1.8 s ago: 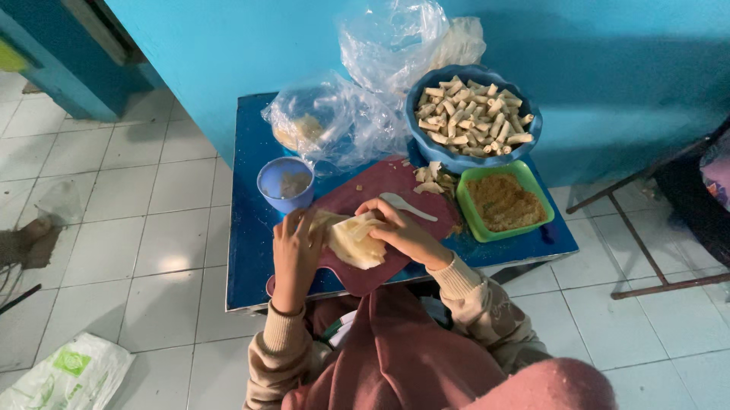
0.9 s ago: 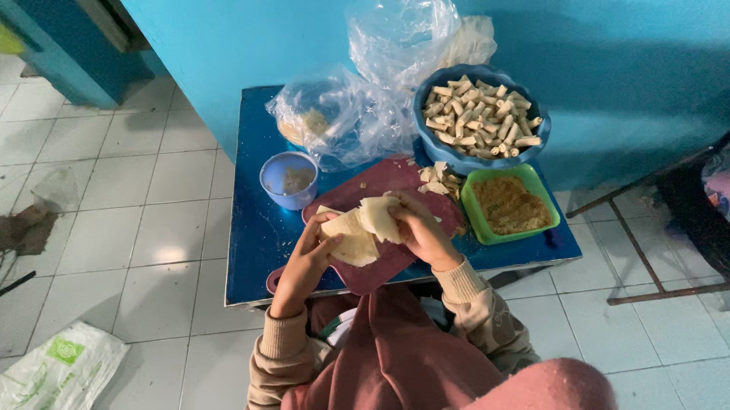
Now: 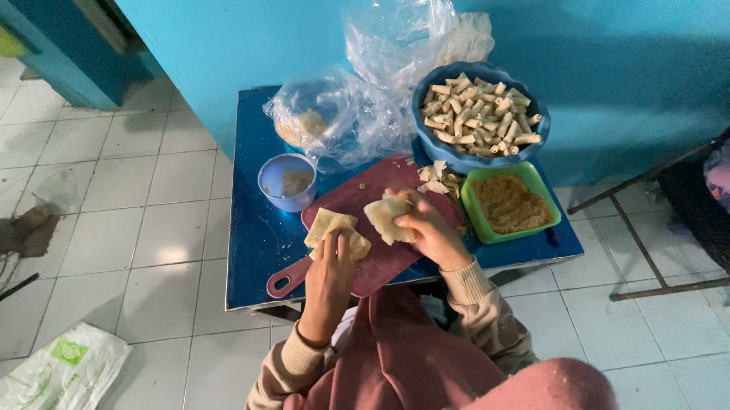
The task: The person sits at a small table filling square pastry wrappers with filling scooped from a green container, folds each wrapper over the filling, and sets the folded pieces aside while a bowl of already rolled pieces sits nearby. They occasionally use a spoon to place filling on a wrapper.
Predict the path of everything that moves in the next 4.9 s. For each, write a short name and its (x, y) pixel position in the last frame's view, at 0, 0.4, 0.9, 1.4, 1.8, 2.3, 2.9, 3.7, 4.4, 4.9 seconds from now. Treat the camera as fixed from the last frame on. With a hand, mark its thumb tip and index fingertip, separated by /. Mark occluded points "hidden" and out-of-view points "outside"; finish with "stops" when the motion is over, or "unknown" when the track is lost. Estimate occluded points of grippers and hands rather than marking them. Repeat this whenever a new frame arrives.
stack of pastry wrappers: (348, 241) (345, 242) (337, 238) (327, 247) (341, 246) (345, 243) (347, 242) (346, 247) (344, 247) (353, 238)
left hand: (348, 260)/(349, 230) (346, 261)/(345, 236) (334, 254)/(325, 229) (320, 250)/(319, 234) (331, 252)/(331, 243) (340, 252)/(332, 234) (344, 257)/(348, 239) (329, 244)/(328, 237) (320, 239)/(318, 234) (337, 201)/(333, 202)
right hand: (397, 221)/(388, 195) (385, 224)/(387, 207) (386, 223)/(384, 193) (336, 257)/(334, 225) (387, 226)/(381, 218) (355, 253)/(359, 237) (369, 254)/(359, 241) (359, 251)/(355, 237) (365, 263)/(352, 247) (407, 215)/(403, 199)

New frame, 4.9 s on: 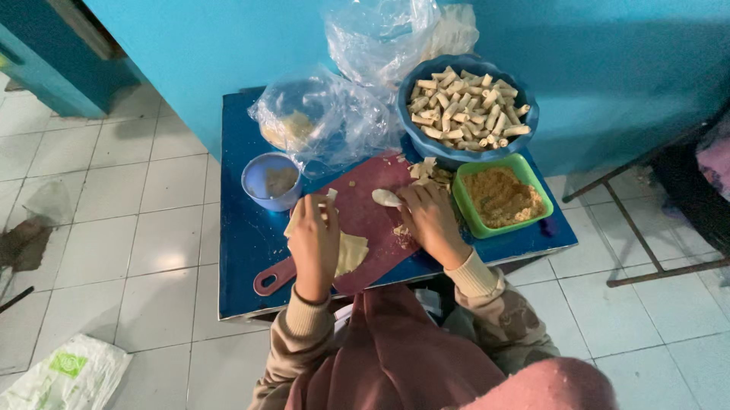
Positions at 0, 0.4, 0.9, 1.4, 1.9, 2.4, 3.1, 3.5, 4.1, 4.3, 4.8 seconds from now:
white plastic spoon: (389, 199) (386, 196) (399, 208) (399, 208) (399, 208) (407, 191) (350, 202) (350, 207) (346, 204) stops
stack of pastry wrappers: (347, 252) (347, 252) (347, 252) (327, 247) (337, 270) (341, 268) (335, 245) stops
torn pastry wrapper: hidden hidden hidden hidden hidden hidden (397, 218) (388, 223) (403, 219) (410, 182) (408, 196)
left hand: (328, 201)/(324, 202) (355, 211)/(350, 209) (333, 248)/(333, 231) (330, 255)/(324, 242) (411, 199)/(423, 191) (397, 183)/(404, 174) (345, 204)/(354, 186) (348, 213)/(354, 197) (341, 212)/(345, 196) stops
right hand: (400, 212)/(395, 196) (392, 207)/(389, 195) (346, 228)/(339, 219) (343, 253)/(335, 222) (341, 260)/(335, 244) (350, 264)/(343, 248) (426, 199)/(421, 184) (400, 223)/(393, 207) (402, 215)/(400, 207) (428, 197)/(420, 182) (423, 199)/(412, 188)

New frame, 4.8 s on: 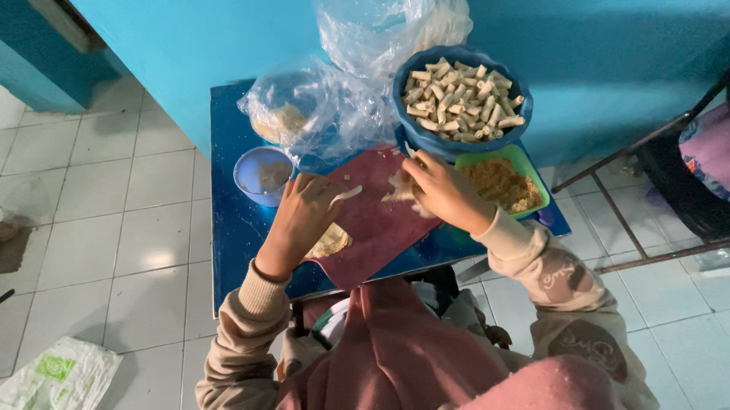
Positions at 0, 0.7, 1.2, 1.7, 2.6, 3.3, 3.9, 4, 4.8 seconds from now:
white plastic spoon: (347, 195) (354, 193) (387, 172) (395, 178) (402, 183) (409, 188) stops
stack of pastry wrappers: (331, 240) (331, 240) (333, 253) (324, 239) (335, 238) (332, 235) (319, 233) (314, 235) (302, 239)
torn pastry wrapper: (403, 189) (405, 175) (422, 163) stops
left hand: (336, 204)/(343, 188) (341, 201)/(352, 185) (364, 183)/(374, 166) (389, 202)/(395, 191) (304, 241)/(321, 219) (333, 233)/(326, 220) (310, 223)/(291, 201) (296, 228)/(275, 207) (275, 252)/(269, 245)
right hand: (417, 192)/(406, 181) (420, 192)/(409, 171) (330, 236)/(329, 206) (408, 205)/(409, 195) (413, 205)/(418, 202) (360, 238)/(356, 223) (349, 243)/(341, 225) (349, 242)/(340, 222) (336, 253)/(318, 236)

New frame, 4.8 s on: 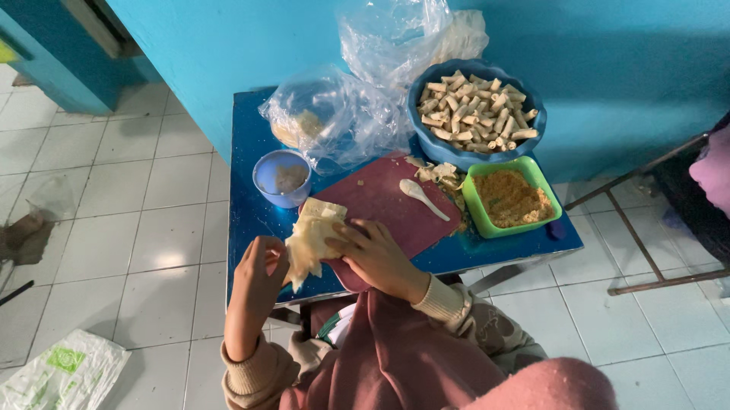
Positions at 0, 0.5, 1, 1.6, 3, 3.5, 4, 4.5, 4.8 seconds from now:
white plastic spoon: (420, 197) (420, 197) (420, 197) (414, 191) (395, 205) (401, 203) (410, 193) (417, 201) (417, 201)
stack of pastry wrappers: (313, 243) (326, 230) (334, 232) (312, 237) stops
square pastry wrapper: hidden hidden (368, 230) (391, 228) stops
left hand: (286, 253)/(281, 246) (326, 229)/(325, 221) (328, 230)/(327, 223) (369, 244)/(368, 226) (374, 251)/(383, 228) (373, 251)/(383, 228) (372, 251)/(380, 228) (372, 252)/(381, 229) (371, 250)/(372, 235)
right hand: (345, 259)/(328, 240) (354, 242)/(348, 224) (374, 231)/(376, 229) (424, 208)/(424, 188) (411, 224)/(394, 212) (417, 224)/(404, 209) (425, 214)/(419, 202) (504, 188)/(514, 188) (489, 208)/(492, 201)

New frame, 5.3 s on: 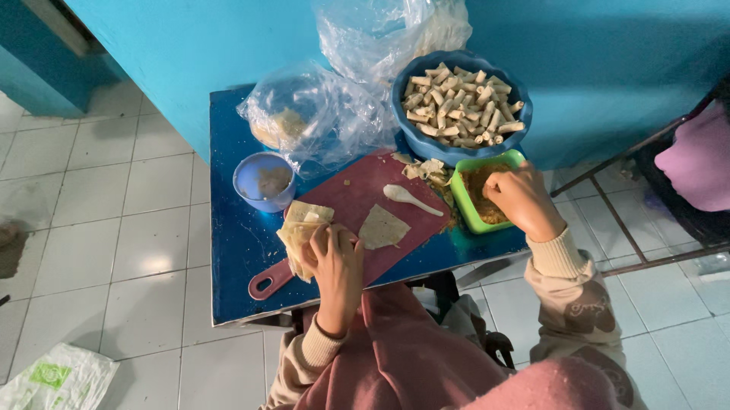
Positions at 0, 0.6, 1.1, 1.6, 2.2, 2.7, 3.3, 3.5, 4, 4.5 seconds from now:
left hand: (364, 243)/(350, 237) (370, 241)/(360, 224) (370, 240)/(356, 222) (374, 236)/(366, 229) (375, 246)/(378, 231) (375, 247)/(375, 234) (373, 233)/(371, 228) (374, 231)/(371, 224) (374, 233)/(370, 226) (371, 226)/(372, 213)
right hand: (487, 188)/(488, 192) (374, 236)/(377, 231) (382, 235)/(382, 224) (399, 229)/(407, 221) (390, 236)/(390, 216) (386, 244)/(388, 234) (385, 234)/(388, 227) (393, 227)/(385, 217) (393, 233)/(384, 222) (391, 233)/(381, 216)

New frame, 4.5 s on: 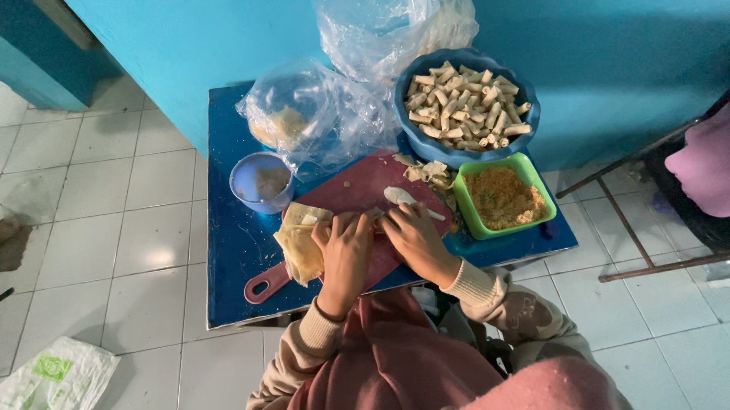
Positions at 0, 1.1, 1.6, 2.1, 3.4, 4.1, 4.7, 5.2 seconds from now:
white plastic spoon: (406, 199) (406, 199) (406, 199) (406, 199) (400, 194) (381, 215) (386, 207) (399, 191)
stack of pastry wrappers: (298, 244) (298, 244) (298, 244) (315, 245) (307, 241) stops
square pastry wrapper: (376, 218) hidden (371, 209) (411, 190) hidden hidden hidden hidden
left hand: (372, 228)/(373, 214) (368, 231)/(366, 204) (279, 250)/(281, 225) (302, 242)/(296, 231) (374, 236)/(373, 213) (372, 259)/(382, 232) (370, 259)/(380, 234) (369, 259)/(379, 240)
right hand: (392, 234)/(382, 217) (392, 234)/(378, 206) (385, 218)/(374, 202) (421, 187)/(424, 180) (413, 201)/(409, 184) (398, 232)/(384, 217) (399, 225)/(390, 213) (413, 215)/(413, 209)

